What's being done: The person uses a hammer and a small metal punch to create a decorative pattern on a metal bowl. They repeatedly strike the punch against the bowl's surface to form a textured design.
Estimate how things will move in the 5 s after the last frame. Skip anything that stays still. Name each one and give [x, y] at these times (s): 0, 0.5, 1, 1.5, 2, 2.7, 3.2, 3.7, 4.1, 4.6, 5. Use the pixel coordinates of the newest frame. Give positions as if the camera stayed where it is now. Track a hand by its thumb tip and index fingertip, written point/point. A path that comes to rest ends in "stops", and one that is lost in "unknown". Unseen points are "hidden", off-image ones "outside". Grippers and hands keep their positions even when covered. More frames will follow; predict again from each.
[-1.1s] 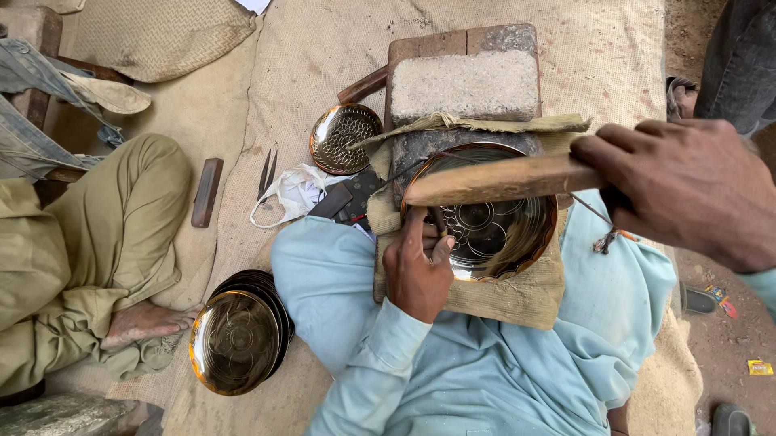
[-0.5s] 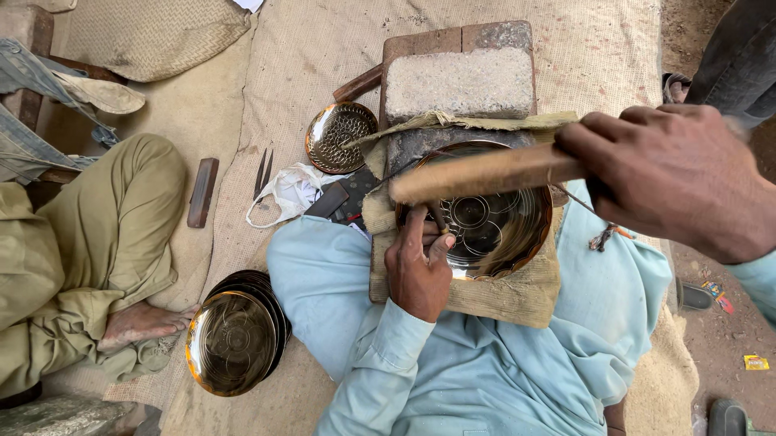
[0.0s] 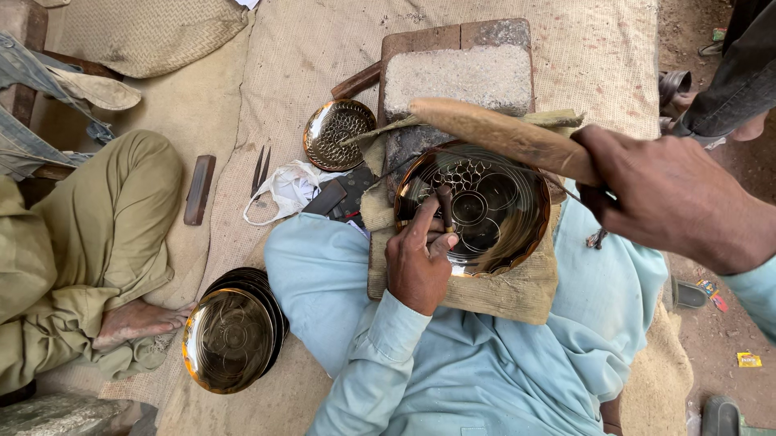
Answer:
wooden stick mallet: [515, 139] [504, 176] [503, 173] [560, 215] [602, 262] [604, 251] [647, 296] [566, 226] [524, 199] [489, 184] [525, 184]
small metal punch: [446, 208] [431, 219] [447, 217] [479, 226] [506, 237] [494, 235] [507, 245] [469, 221] [436, 226] [430, 231] [447, 220]
left hand: [455, 237]/[440, 199] [453, 235]/[426, 212] [462, 232]/[440, 200] [469, 245]/[488, 201] [473, 253]/[518, 222] [467, 255]/[501, 218] [476, 256]/[532, 234] [459, 243]/[487, 203] [449, 239]/[430, 206] [449, 237]/[424, 221] [455, 237]/[436, 199]
right hand: [610, 197]/[598, 163] [598, 185]/[574, 132] [598, 179]/[588, 152] [610, 255]/[618, 221] [600, 307]/[626, 281] [599, 302]/[617, 268] [590, 328]/[627, 309] [606, 275]/[619, 234] [603, 221]/[588, 166] [582, 182]/[548, 134] [619, 196]/[588, 148]

